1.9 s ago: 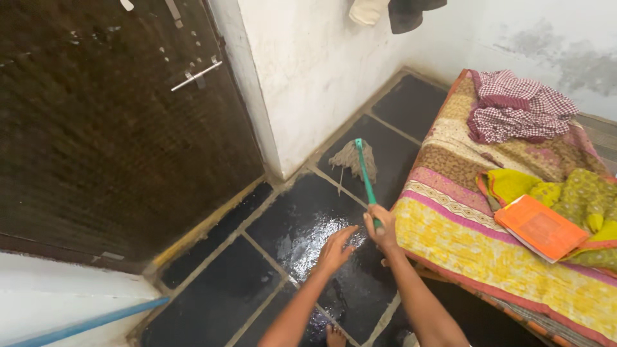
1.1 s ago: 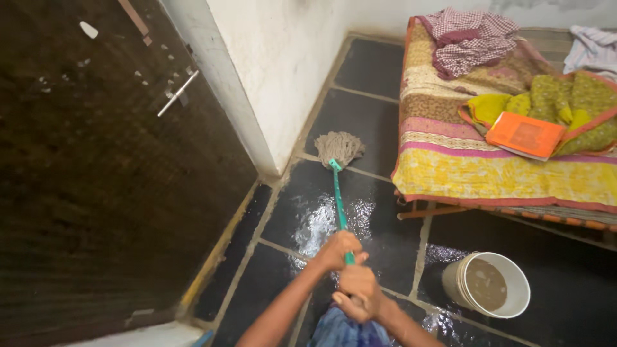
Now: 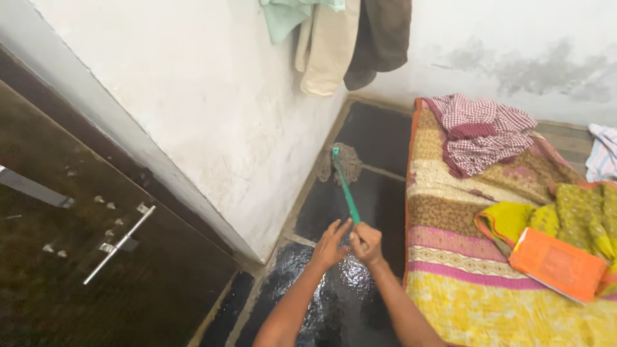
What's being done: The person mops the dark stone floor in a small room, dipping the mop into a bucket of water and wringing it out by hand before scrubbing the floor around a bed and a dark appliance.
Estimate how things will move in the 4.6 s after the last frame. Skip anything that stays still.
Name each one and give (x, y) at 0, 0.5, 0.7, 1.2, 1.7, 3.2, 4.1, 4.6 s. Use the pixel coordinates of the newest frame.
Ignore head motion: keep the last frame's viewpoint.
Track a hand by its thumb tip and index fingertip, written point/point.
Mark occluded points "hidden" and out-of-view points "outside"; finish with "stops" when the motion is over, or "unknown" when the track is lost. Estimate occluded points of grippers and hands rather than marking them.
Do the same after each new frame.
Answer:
green-handled string mop: (344, 184) (311, 223) (293, 249) (290, 221) (348, 127) (347, 201) (423, 87) (439, 42)
left hand: (347, 250)/(349, 218) (343, 291)/(340, 281) (315, 331)/(307, 321) (299, 311)/(286, 307) (348, 174)/(357, 162) (337, 265)/(333, 266) (424, 136)/(425, 135) (454, 75)/(460, 70)
right hand: (352, 234)/(354, 236) (321, 315)/(324, 321) outside (248, 346)/outside (341, 175)/(342, 178) (297, 293)/(307, 304) (450, 105)/(450, 113) (502, 6)/(501, 18)

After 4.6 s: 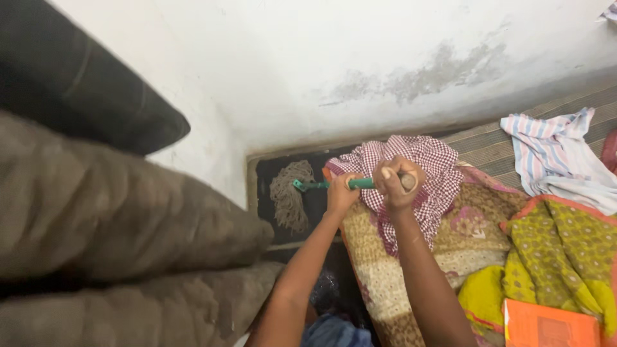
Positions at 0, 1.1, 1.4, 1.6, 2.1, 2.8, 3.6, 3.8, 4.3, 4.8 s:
green-handled string mop: (320, 185) (287, 28) (286, 33) (301, 45) (368, 30) outside (340, 16) (346, 10) outside outside
left hand: (358, 186)/(361, 176) (289, 66)/(293, 64) (293, 73)/(283, 58) (314, 84)/(303, 68) (385, 81)/(383, 64) (383, 45)/(372, 25) (322, 62)/(308, 58) (329, 57)/(316, 54) (380, 37)/(366, 37) outside/(396, 0)
right hand: (385, 168)/(392, 180) outside outside outside outside outside/(340, 5) (259, 15)/(265, 20) (266, 4)/(272, 10) outside outside

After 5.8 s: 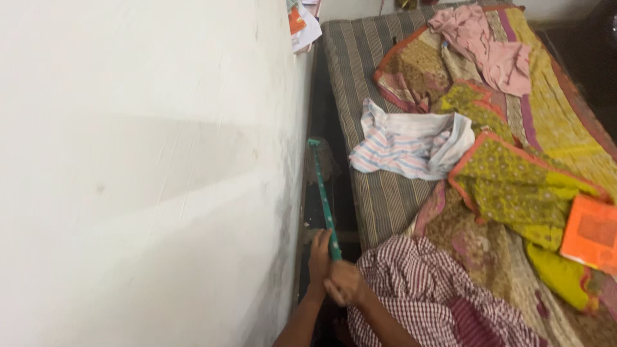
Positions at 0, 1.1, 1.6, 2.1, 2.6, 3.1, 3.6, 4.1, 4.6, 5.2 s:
green-handled string mop: (322, 191) (329, 269) (336, 173) (343, 131) (344, 219) (354, 262) (341, 210) (354, 273) outside outside
left hand: (339, 251)/(333, 232) (360, 346)/outside (371, 234)/(356, 240) (347, 184)/(347, 161) (370, 278)/(363, 279) (374, 335)/outside (352, 265)/(340, 267) (365, 310)/(357, 306) outside outside
right hand: (327, 280)/(336, 285) outside (353, 255)/(353, 258) (347, 169)/(345, 171) (343, 299)/(346, 310) outside (313, 297)/(321, 303) outside outside outside

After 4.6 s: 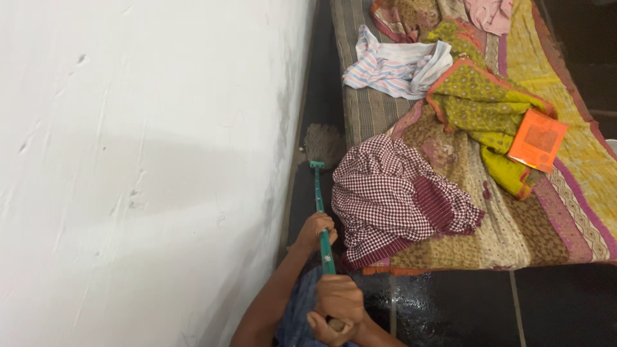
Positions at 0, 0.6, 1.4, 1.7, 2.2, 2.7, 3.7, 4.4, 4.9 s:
green-handled string mop: (319, 198) (330, 189) (378, 118) (385, 137) (386, 183) (378, 198) (377, 206) (436, 292) (468, 303)
left hand: (334, 232)/(324, 233) (350, 220)/(340, 221) (375, 127)/(368, 133) (382, 139)/(375, 145) (384, 182)/(376, 186) (373, 195)/(367, 201) (385, 165)/(374, 166) (420, 244)/(420, 252) (443, 255)/(439, 263)
right hand: (313, 311)/(324, 315) (351, 272)/(362, 282) outside/(435, 11) outside/(445, 14) (437, 38)/(436, 54) (408, 64)/(413, 79) (400, 32)/(399, 41) (478, 142)/(485, 147) (537, 173)/(542, 178)

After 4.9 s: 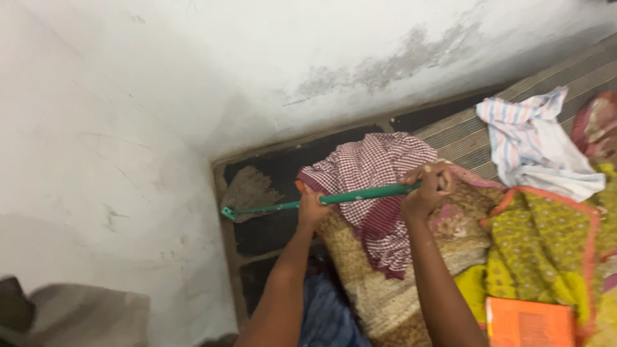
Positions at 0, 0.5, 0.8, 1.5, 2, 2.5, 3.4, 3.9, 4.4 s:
green-handled string mop: (294, 204) (315, 230) (316, 273) outside outside outside outside outside outside
left hand: (332, 203)/(323, 203) (341, 222)/(336, 218) (350, 251)/(345, 249) outside outside (307, 343)/(300, 337) outside outside outside
right hand: (427, 169)/(426, 177) (440, 222)/(438, 231) (421, 277)/(425, 286) outside outside outside outside outside outside

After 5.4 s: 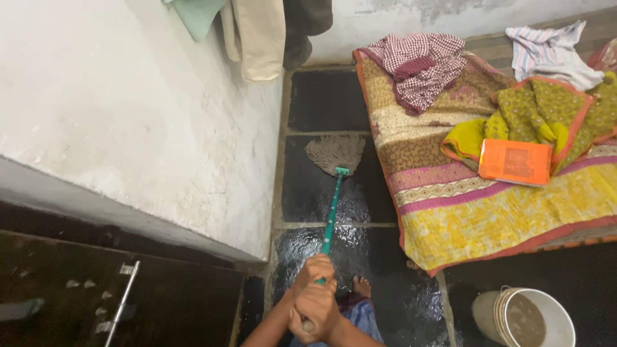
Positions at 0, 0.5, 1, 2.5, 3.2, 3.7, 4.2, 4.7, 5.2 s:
green-handled string mop: (334, 205) (357, 152) (376, 165) (404, 206) (336, 309) (309, 260) (306, 186) (311, 235) outside
left hand: (335, 282)/(320, 280) (366, 214)/(362, 212) (383, 226)/(388, 205) (408, 254)/(404, 231) (344, 326)/(335, 327) (332, 305)/(326, 304) (328, 210)/(322, 213) (336, 263)/(328, 270) outside
right hand: (292, 309)/(305, 312) (353, 217)/(360, 223) (376, 241)/(385, 244) (409, 311)/(427, 315) outside outside (325, 267)/(338, 259) outside outside

